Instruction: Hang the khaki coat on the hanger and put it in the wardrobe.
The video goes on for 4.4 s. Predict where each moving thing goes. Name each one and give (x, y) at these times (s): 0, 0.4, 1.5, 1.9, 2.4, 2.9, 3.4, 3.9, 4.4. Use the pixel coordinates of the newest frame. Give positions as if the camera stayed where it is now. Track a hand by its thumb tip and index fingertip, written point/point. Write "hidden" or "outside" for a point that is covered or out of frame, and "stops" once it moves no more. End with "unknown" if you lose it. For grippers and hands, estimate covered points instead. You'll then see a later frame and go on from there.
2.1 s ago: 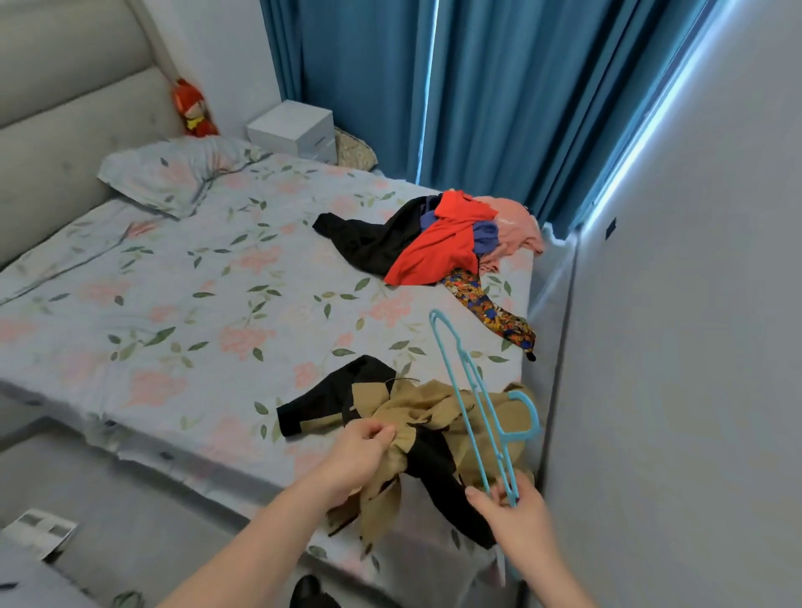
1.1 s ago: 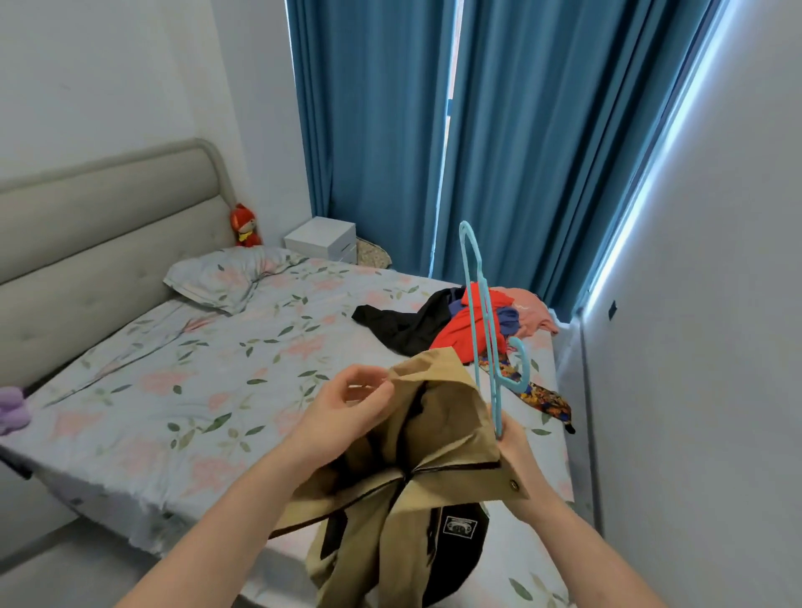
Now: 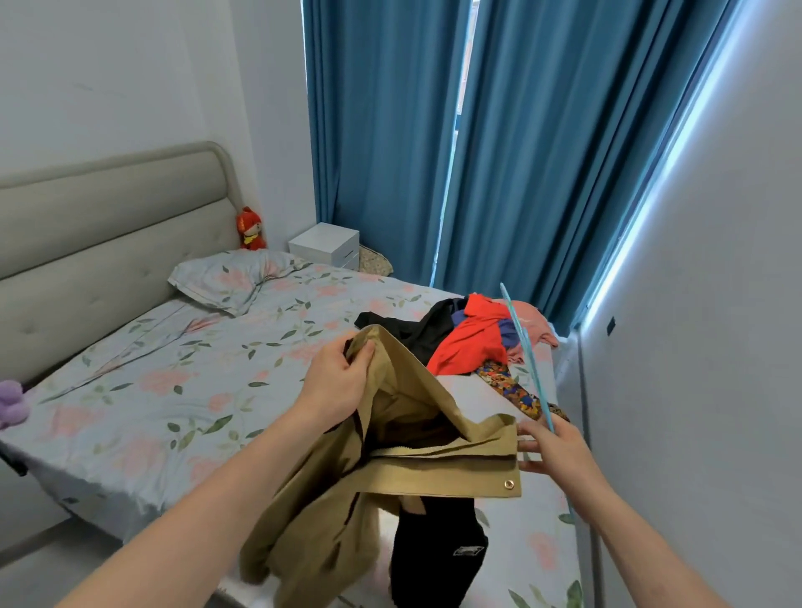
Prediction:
khaki and black coat: (382, 476) (348, 475) (368, 475) (391, 488) (405, 455) (378, 436) (375, 419) (400, 415) (384, 426)
light blue plastic hanger: (530, 364) (457, 365) (442, 409) (459, 404) (481, 407) (486, 357) (444, 302) (419, 282) (422, 307)
left hand: (371, 336)/(378, 342) (338, 331)/(342, 351) (381, 296)/(388, 319) (435, 380)/(432, 384) (402, 347)/(382, 346) (381, 312)/(358, 316) (363, 294)/(343, 310) (332, 289)/(318, 309) (343, 316)/(313, 338)
right hand: (517, 421)/(525, 434) (481, 391)/(474, 424) (456, 419)/(457, 448) (466, 414)/(460, 439) (479, 414)/(473, 441) (500, 457)/(516, 462) (570, 361)/(554, 359) (597, 323)/(578, 316) (583, 318)/(564, 315)

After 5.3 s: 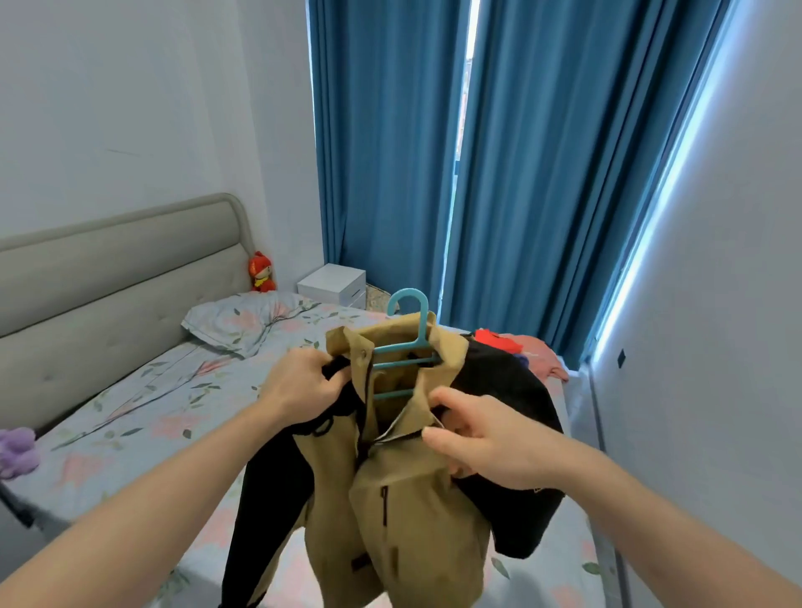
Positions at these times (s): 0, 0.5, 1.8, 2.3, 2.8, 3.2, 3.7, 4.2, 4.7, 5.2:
khaki and black coat: (395, 470) (388, 452) (493, 457) (327, 461) outside outside outside outside outside outside
light blue plastic hanger: (407, 351) (416, 354) (380, 388) (239, 392) (62, 401) (8, 373) outside outside outside outside
left hand: (347, 369)/(324, 394) (342, 359)/(317, 382) (420, 412)/(355, 370) (280, 427)/(238, 407) (120, 450)/(68, 428) (36, 398)/(9, 397) outside outside outside outside
right hand: (419, 433)/(413, 414) (488, 385)/(481, 369) (439, 392)/(445, 401) (305, 403)/(307, 420) (143, 399)/(165, 431) (86, 375)/(107, 396) (26, 346)/(42, 360) outside outside outside

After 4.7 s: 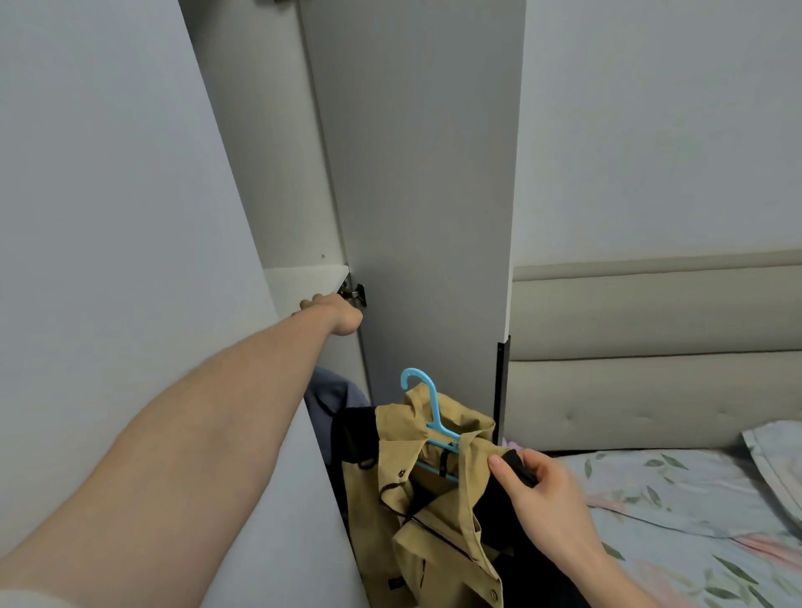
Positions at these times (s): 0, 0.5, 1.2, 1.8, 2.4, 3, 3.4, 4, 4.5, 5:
khaki and black coat: (439, 514) (406, 422) (397, 374) (372, 384) (352, 399) (359, 401) (357, 400) (366, 393) stops
light blue plastic hanger: (436, 429) (387, 389) (341, 364) (306, 359) hidden hidden hidden hidden hidden hidden
left hand: (346, 316)/(329, 310) (338, 295)/(329, 293) (331, 280)/(330, 276) (328, 278)/(327, 275) (327, 277)/(327, 274) (327, 276)/(327, 273) (327, 275)/(329, 272) (358, 295)/(372, 282) (394, 396)/(394, 372) (475, 454)/(471, 431)
right hand: (487, 456)/(498, 483) (427, 405)/(440, 428) (378, 376)/(389, 390) (333, 366)/(338, 380) (306, 368)/(310, 379) (308, 383)/(312, 394) (328, 394)/(329, 394) (409, 387)/(400, 372) (463, 444)/(458, 415) (561, 539)/(576, 500)

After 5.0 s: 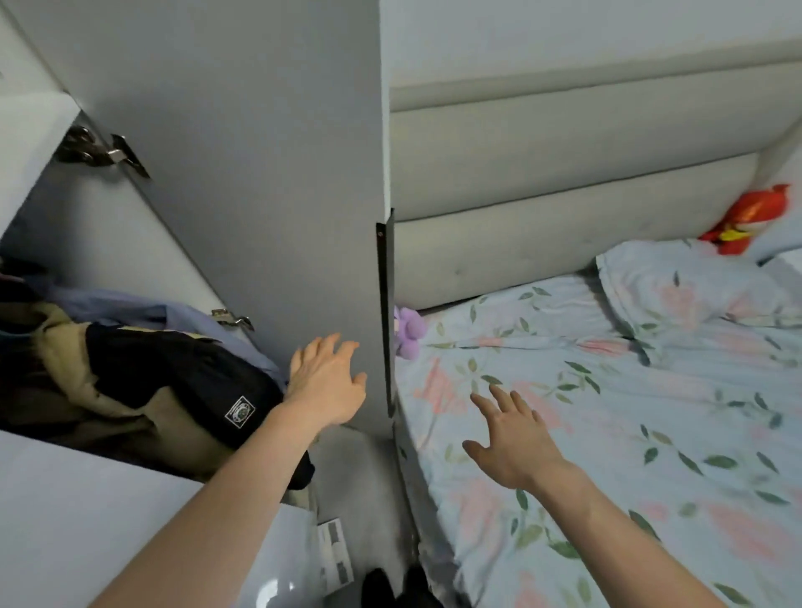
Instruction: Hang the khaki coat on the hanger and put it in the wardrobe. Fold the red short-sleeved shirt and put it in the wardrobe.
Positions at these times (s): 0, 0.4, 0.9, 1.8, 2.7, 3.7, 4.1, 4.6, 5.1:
left hand: (362, 370)/(355, 338) (548, 481)/(554, 431) outside unknown
right hand: (464, 436)/(476, 387) (652, 592)/(678, 532) outside unknown

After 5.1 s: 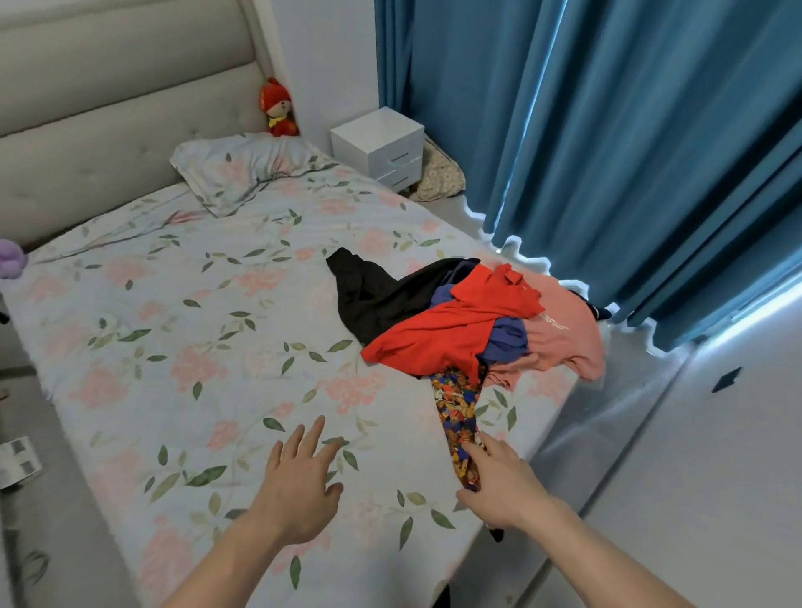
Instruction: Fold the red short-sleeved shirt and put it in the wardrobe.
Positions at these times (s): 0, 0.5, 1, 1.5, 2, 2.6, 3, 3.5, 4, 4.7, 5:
red short-sleeved shirt: (451, 323) (451, 323) (451, 323) (451, 323) (461, 321) (482, 304) (557, 289) (522, 345) (439, 379) (371, 441) (333, 489)
left hand: (342, 474)/(340, 428) (376, 426)/(366, 380) (402, 396)/(393, 356) (492, 322)/(479, 307) (493, 311)/(479, 300) (501, 302)/(486, 292) (518, 272)/(502, 247) (485, 270)/(479, 284) (446, 264)/(438, 280) (257, 398)/(248, 412) (168, 468)/(160, 483)
right hand: (456, 488)/(466, 435) (497, 444)/(499, 400) (525, 399)/(527, 362) (570, 330)/(566, 316) (525, 304)/(528, 289) (528, 250)/(519, 251) (567, 212)/(566, 206) (559, 303)/(546, 289) (538, 373)/(540, 363) (485, 460)/(512, 467) (475, 513)/(477, 499)

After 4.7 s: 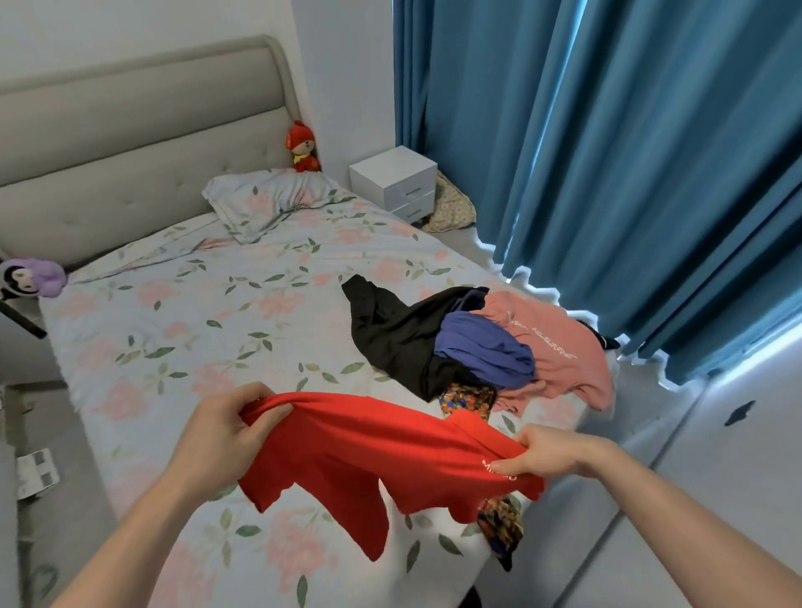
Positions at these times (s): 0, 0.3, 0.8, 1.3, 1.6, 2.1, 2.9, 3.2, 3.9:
red short-sleeved shirt: (382, 454) (349, 494) (330, 522) (321, 501) (252, 554) outside (207, 565) (259, 509) (309, 515)
left hand: (285, 402)/(277, 414) (207, 460)/(201, 472) (194, 496)/(189, 500) (143, 485)/(135, 495) (23, 520)/(5, 531) outside (86, 443)/(52, 451) (180, 430)/(197, 407) (189, 552)/(182, 559)
right hand: (488, 470)/(513, 478) (478, 518)/(480, 505) (475, 511)/(476, 489) (445, 541)/(431, 521) outside outside (243, 553)/(268, 538) (284, 513)/(316, 498) outside

